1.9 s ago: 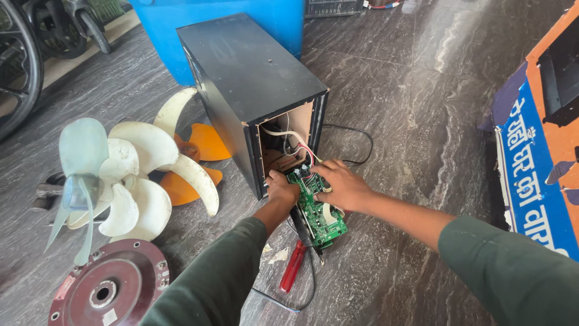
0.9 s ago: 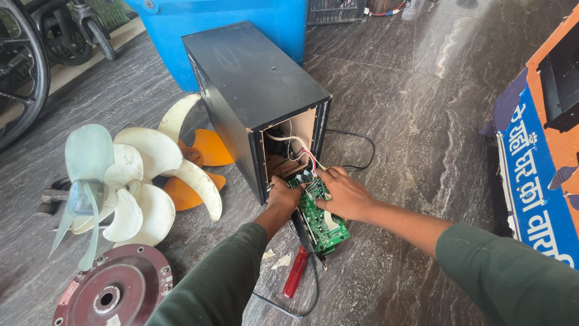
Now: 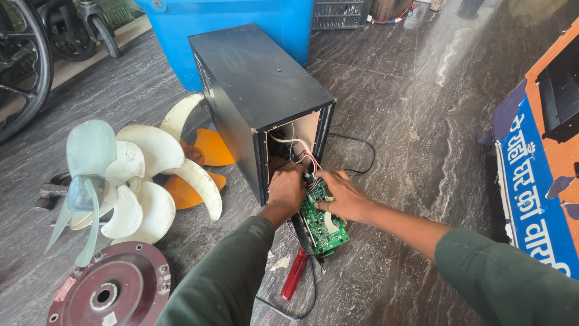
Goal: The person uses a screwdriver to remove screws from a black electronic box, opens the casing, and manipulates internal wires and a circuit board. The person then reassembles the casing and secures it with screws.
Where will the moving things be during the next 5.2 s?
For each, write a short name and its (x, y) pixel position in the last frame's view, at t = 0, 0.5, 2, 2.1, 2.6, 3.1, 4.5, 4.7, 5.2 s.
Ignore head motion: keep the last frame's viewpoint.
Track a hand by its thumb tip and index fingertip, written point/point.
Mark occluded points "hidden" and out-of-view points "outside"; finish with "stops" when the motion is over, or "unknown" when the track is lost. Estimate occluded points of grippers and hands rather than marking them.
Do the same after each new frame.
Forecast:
green circuit board on black panel: (319, 222) (321, 222) (321, 222) (322, 222) (321, 224) (317, 238) (325, 225) (317, 231) (327, 224)
wire bundle with white connector: (309, 161) (310, 161) (308, 160) (307, 160) (307, 161) (288, 177) (300, 184) (309, 179) (317, 165)
left hand: (303, 183)/(304, 173) (304, 183)/(305, 171) (303, 183)/(304, 171) (304, 181)/(305, 172) (300, 185)/(302, 172) (287, 208)/(280, 192) (273, 160)/(290, 169) (302, 162)/(309, 168) (313, 151)/(322, 157)
right hand: (318, 207)/(319, 175) (318, 207)/(318, 165) (316, 205)/(313, 171) (317, 205)/(313, 171) (315, 206)/(315, 168) (307, 224)/(291, 181) (317, 189)/(310, 186) (319, 225)/(320, 214) (325, 163)/(320, 169)

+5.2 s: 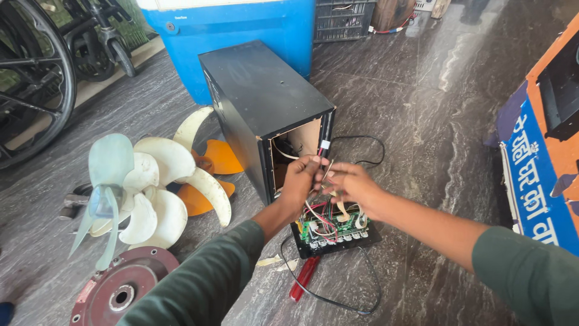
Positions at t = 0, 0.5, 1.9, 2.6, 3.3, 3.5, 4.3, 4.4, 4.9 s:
wire bundle with white connector: (322, 172) (322, 162) (319, 171) (319, 171) (316, 175) (317, 173) (310, 175) stops
left hand: (318, 158)/(327, 164) (318, 149)/(318, 134) (313, 148)/(319, 150) (311, 147)/(316, 147) (307, 152)/(309, 154) (303, 150)/(305, 153) (298, 152)/(307, 151) (298, 151)/(307, 151) (292, 150)/(305, 154)
right hand: (331, 170)/(326, 176) (330, 155)/(324, 151) (323, 167)/(319, 170) (322, 160)/(318, 163) (315, 169)/(315, 173) (316, 165)/(314, 168) (311, 172)/(312, 175) stops

